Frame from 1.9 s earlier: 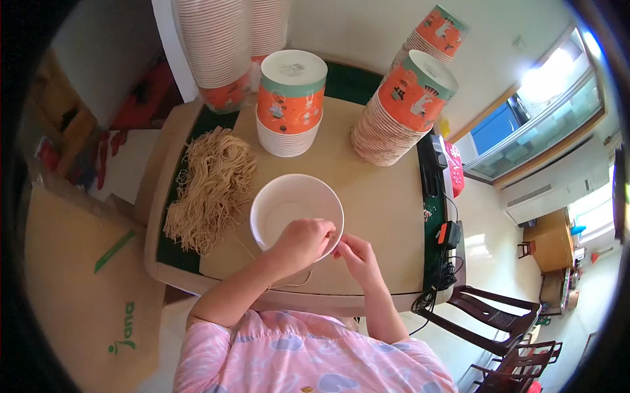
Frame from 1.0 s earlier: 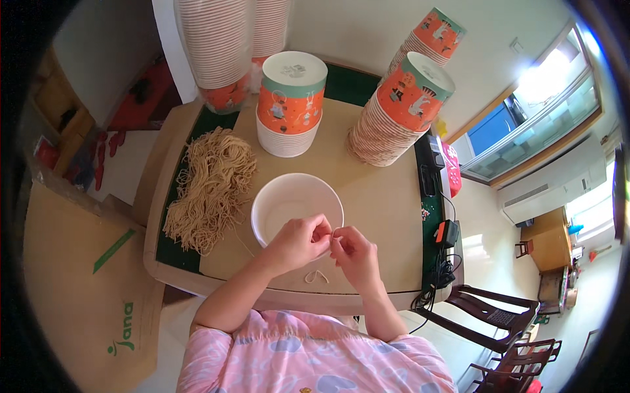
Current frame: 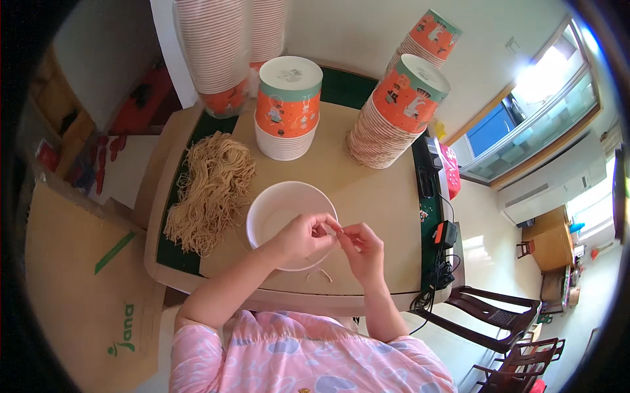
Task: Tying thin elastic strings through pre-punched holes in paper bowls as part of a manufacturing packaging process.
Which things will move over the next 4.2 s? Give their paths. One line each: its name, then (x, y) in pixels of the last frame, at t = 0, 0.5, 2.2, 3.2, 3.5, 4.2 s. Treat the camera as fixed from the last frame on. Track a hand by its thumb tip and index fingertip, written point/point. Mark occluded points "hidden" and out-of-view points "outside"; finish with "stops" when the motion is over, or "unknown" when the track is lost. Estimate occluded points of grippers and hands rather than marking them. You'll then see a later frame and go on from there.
left hand: (334, 240)/(337, 234) (335, 236)/(332, 237) (331, 243)/(329, 240) stops
right hand: (340, 234)/(341, 233) (345, 236)/(343, 222) (338, 236)/(336, 237) (330, 241)/(328, 240) stops

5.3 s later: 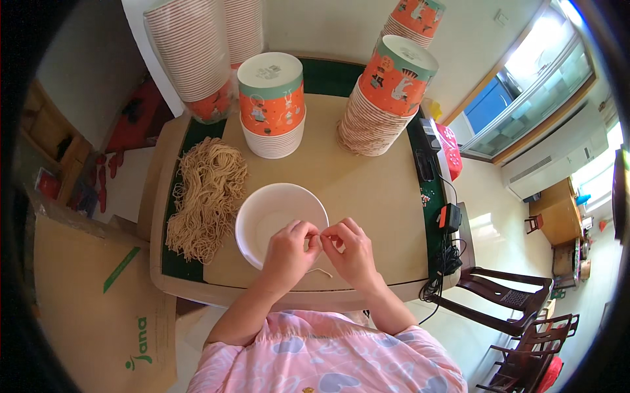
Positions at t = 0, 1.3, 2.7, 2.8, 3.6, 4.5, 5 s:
paper bowl with white inside and orange print: (282, 226) (279, 228) (359, 199) (360, 199) (311, 199) (310, 185) (305, 187)
thin beige elastic string: (321, 239) (320, 244) (372, 250) (370, 247) (309, 238) (324, 220) (317, 223)
left hand: (316, 239)/(314, 234) (315, 242)/(314, 244) (367, 251)/(376, 230) (368, 249)/(377, 231) (294, 241)/(295, 236) (324, 223)/(327, 214) (317, 223)/(317, 215)
right hand: (324, 239)/(325, 236) (330, 231)/(332, 226) (382, 261)/(378, 250) (394, 257)/(391, 245) (340, 241)/(343, 235) (340, 225)/(340, 221) (331, 221)/(333, 215)

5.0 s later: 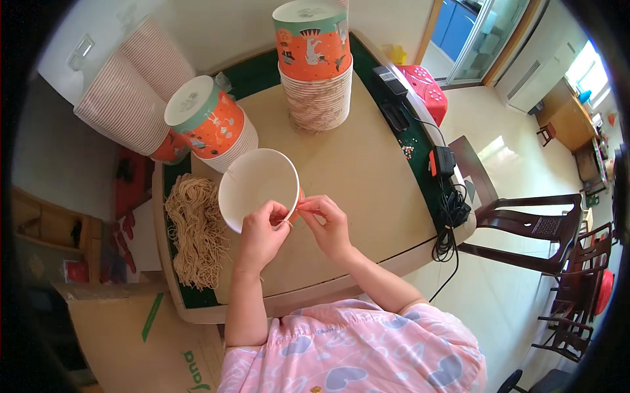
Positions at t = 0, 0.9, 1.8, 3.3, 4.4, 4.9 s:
paper bowl with white inside and orange print: (260, 192) (263, 192) (263, 192) (253, 210) (253, 218) (252, 219)
thin beige elastic string: (287, 220) (280, 239) (263, 227) (294, 218) (298, 210) (296, 211)
left hand: (287, 221)/(284, 213) (289, 257)/(284, 233) (297, 230)/(293, 228) (288, 214)/(287, 213) (301, 214)/(299, 214) (302, 214)/(298, 214)
right hand: (303, 213)/(302, 207) (309, 242)/(318, 235) (304, 235)/(304, 232) (305, 220)/(300, 208) (312, 193)/(309, 175) (301, 205)/(296, 196)

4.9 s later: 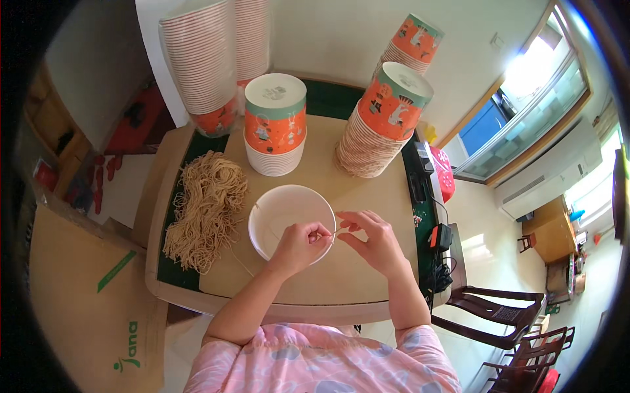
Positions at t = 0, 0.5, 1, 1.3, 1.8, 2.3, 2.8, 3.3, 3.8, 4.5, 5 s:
thin beige elastic string: (332, 234) (327, 240) (318, 234) (316, 242) (325, 240) (322, 245) (322, 249) (317, 250) (315, 256) stops
left hand: (331, 238)/(326, 237) (324, 228)/(317, 228) (325, 217)/(322, 229) (322, 240)/(317, 252) (325, 236)/(324, 241) (318, 254)/(317, 252) (320, 253)/(317, 251) (318, 252)/(317, 248) (314, 250)/(312, 249) (313, 255)/(310, 257) (314, 256)/(311, 256)
right hand: (344, 231)/(343, 221) (339, 239)/(342, 236) (320, 245)/(322, 241) (320, 249)/(320, 246) (327, 244)/(330, 241) (327, 240)/(323, 244) (328, 246)/(322, 247) (323, 250)/(322, 247) (319, 260)/(326, 256) (318, 263)/(325, 258) (315, 267)/(320, 262)

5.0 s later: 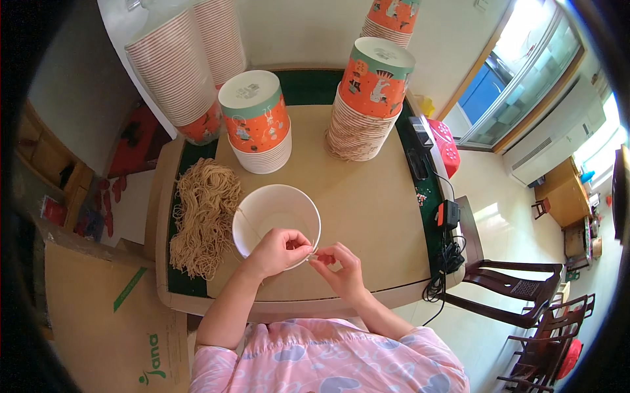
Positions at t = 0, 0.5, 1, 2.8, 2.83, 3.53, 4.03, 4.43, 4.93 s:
right hand: (314, 261)/(318, 256) (324, 241)/(324, 242) (317, 247)/(315, 244) (319, 250)/(319, 249) stops

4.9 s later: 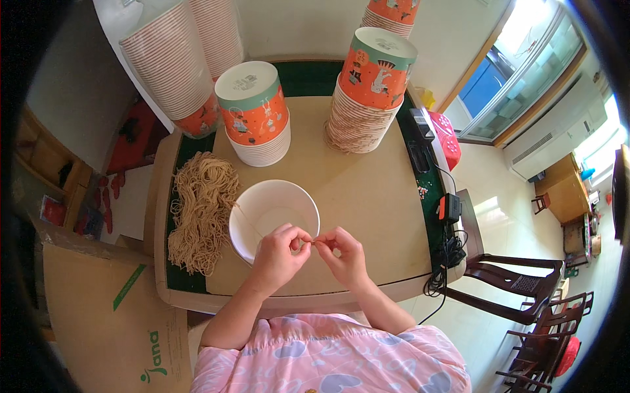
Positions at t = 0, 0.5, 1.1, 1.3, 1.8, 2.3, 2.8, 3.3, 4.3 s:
paper bowl with white inside and orange print: (275, 222) (274, 223) (273, 227) (272, 227) (274, 228) (273, 228) (273, 230) (275, 228) (278, 235)
left hand: (307, 245)/(305, 242) (309, 245)/(305, 243) (303, 243)/(300, 243) (296, 243)/(294, 241) (308, 247)/(306, 239) (303, 246)/(300, 241) (297, 244)/(295, 239) (299, 239)/(297, 235) (297, 242)/(296, 229)

